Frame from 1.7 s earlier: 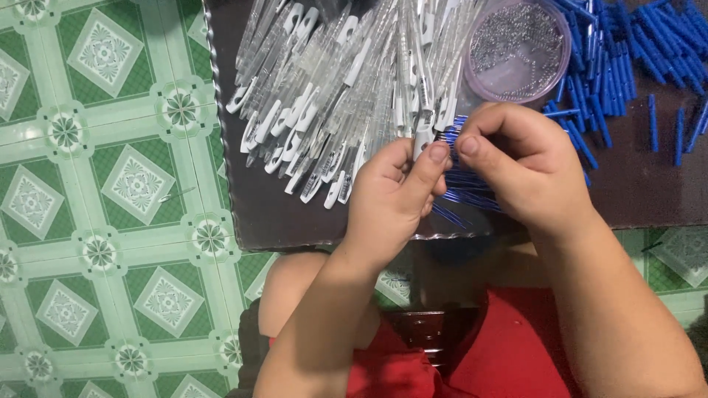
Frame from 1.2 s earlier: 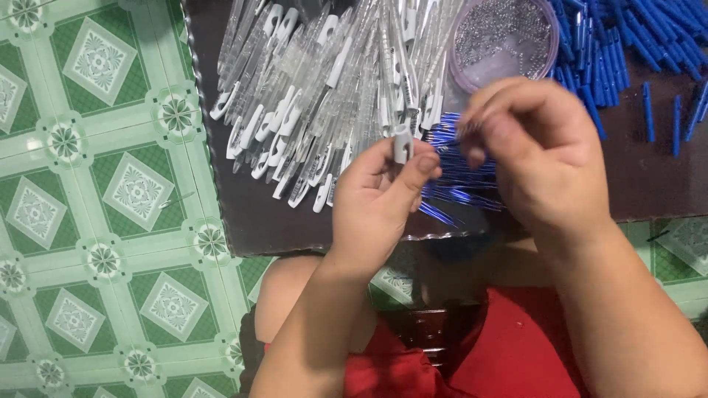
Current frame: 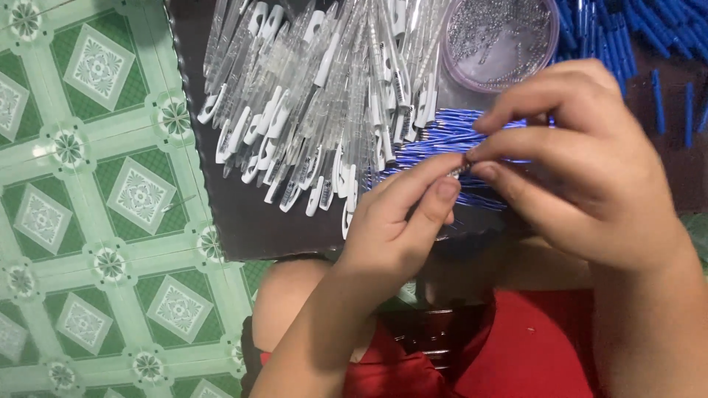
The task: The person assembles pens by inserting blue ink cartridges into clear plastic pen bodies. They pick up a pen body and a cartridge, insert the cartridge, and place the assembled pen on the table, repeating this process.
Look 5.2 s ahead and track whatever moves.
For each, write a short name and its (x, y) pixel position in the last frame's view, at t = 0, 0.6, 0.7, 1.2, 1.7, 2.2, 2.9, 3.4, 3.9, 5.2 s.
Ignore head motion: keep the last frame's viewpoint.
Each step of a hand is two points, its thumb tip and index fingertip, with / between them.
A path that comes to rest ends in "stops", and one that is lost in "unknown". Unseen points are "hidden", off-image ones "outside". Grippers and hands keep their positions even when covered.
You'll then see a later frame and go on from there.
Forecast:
clear pen body with white clip: (451, 177) (423, 172) (420, 173) (435, 182) (458, 202) (451, 197) (464, 216) (466, 215) (454, 217) (448, 228)
thin blue ink cartridge: hidden hidden hidden (592, 90) (550, 113) (580, 114) (483, 198) hidden hidden hidden
blue plastic pen plunger: hidden hidden hidden hidden hidden hidden hidden hidden (527, 171) (474, 190)
left hand: (450, 188)/(464, 163) (418, 173)/(442, 145) (416, 172)/(439, 145) (432, 186)/(451, 166) (453, 209)/(477, 190) (449, 204)/(468, 184) (461, 224)/(480, 204) (462, 220)/(487, 204) (449, 210)/(483, 194) (450, 208)/(478, 207)
right hand: (478, 170)/(477, 154) (452, 165)/(462, 151) (459, 163)/(459, 148) (539, 122)/(559, 104) (543, 134)/(618, 36) (530, 152)/(507, 145) (619, 113)/(629, 109) (579, 122)/(608, 139) (566, 187)/(555, 174) (487, 186)/(473, 173)

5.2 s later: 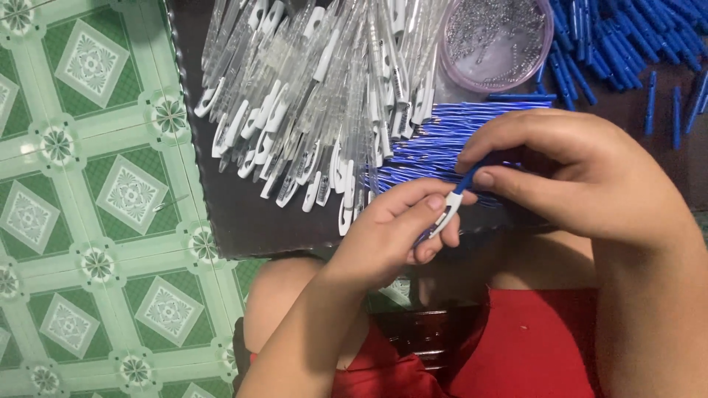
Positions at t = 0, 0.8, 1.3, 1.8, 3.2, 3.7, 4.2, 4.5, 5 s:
clear pen body with white clip: (441, 219) (444, 212) (451, 215) (437, 234) hidden hidden hidden hidden hidden
blue plastic pen plunger: (467, 179) (452, 188) hidden hidden hidden hidden hidden hidden hidden
left hand: (444, 198)/(471, 198) (445, 204)/(442, 210) (451, 208)/(449, 214) (440, 206)/(439, 219) (464, 223)/(471, 243) (424, 194)/(437, 193) (439, 209)/(449, 193) (415, 206)/(418, 179) (364, 172)/(368, 149)
right hand: (480, 175)/(467, 163) (467, 189)/(434, 183) (463, 184)/(445, 163) (481, 183)/(468, 196) outside unknown

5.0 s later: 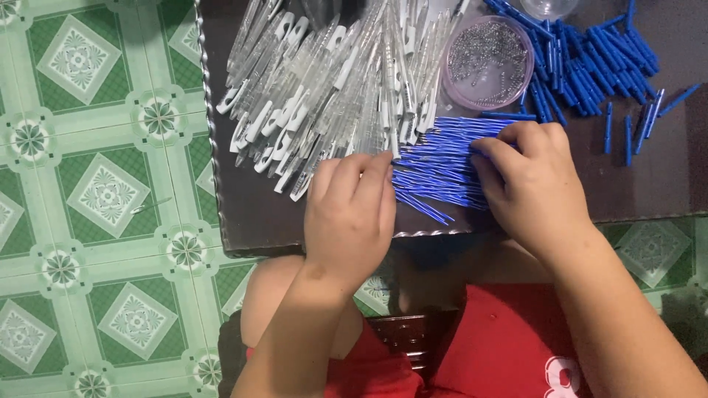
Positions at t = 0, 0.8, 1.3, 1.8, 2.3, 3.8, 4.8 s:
clear pen body with white clip: hidden hidden (404, 240) (485, 215) (468, 210) (437, 198) (437, 202)
thin blue ink cartridge: hidden (604, 85) (495, 50) (491, 42) (530, 66) (586, 146) (566, 157)
left hand: (384, 173)/(389, 153) (382, 154)/(399, 133) (409, 233)/(403, 256) (490, 215)/(493, 204) (470, 198)/(476, 183) (447, 189)/(462, 191) (455, 196)/(468, 194)
right hand: (476, 157)/(478, 143) (588, 144)/(577, 125) (501, 89)/(502, 79) (475, 79)/(491, 76) (529, 96)/(543, 117) (614, 131)/(575, 146) (576, 149)/(544, 156)

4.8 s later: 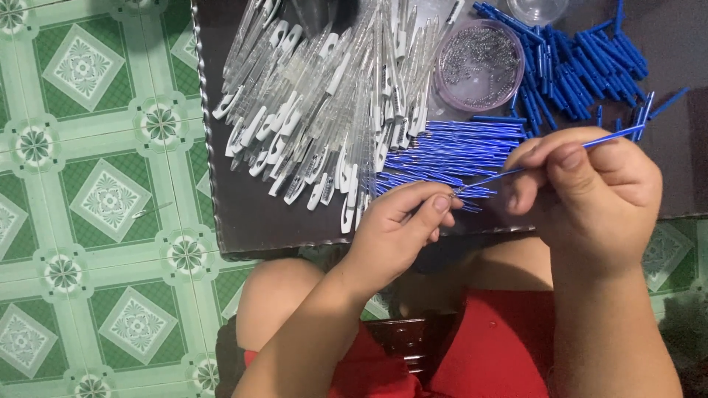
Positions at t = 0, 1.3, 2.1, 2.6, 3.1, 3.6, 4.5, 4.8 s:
clear pen body with white clip: (426, 207) (439, 215) (440, 219) (439, 225) (438, 228) (443, 229) (421, 241) (430, 208)
thin blue ink cartridge: (550, 161) (479, 196) (484, 200) (485, 207) (486, 210) (475, 220) hidden hidden
blue plastic pen plunger: hidden hidden (547, 190) (534, 198) (531, 199) (519, 198) hidden hidden
left hand: (443, 201)/(458, 198) (457, 210)/(469, 210) (460, 214)/(472, 218) (463, 217)/(474, 224) (463, 220)/(474, 224) (468, 226)/(480, 217) (436, 202)/(438, 171) (435, 202)/(436, 165)
right hand: (558, 153)/(529, 161) (541, 166)/(539, 153) (565, 196)/(536, 176) (556, 202)/(516, 188) (555, 203)/(515, 188) (529, 204)/(517, 176) (455, 204)/(437, 191) (450, 199)/(437, 191)

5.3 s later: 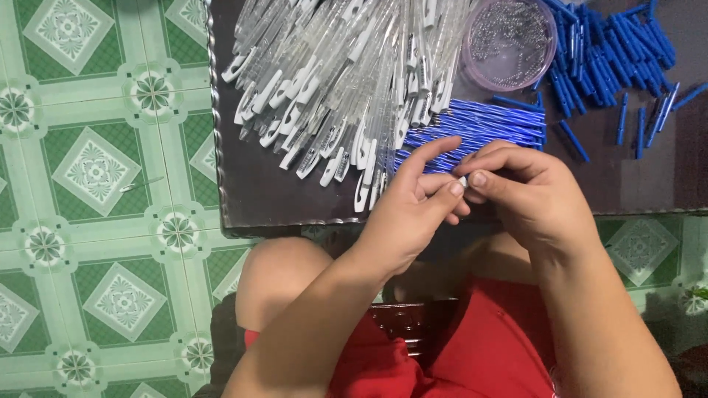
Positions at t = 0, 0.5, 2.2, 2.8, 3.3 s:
clear pen body with white clip: (457, 188) (447, 188) (489, 190) hidden hidden
left hand: (461, 185)/(460, 141) (451, 180)/(450, 136) (477, 196)/(499, 187) (490, 222)/(514, 206) (482, 212)/(503, 196)
right hand: (472, 179)/(468, 173) (465, 183)/(454, 166) (539, 151)/(535, 131) unknown

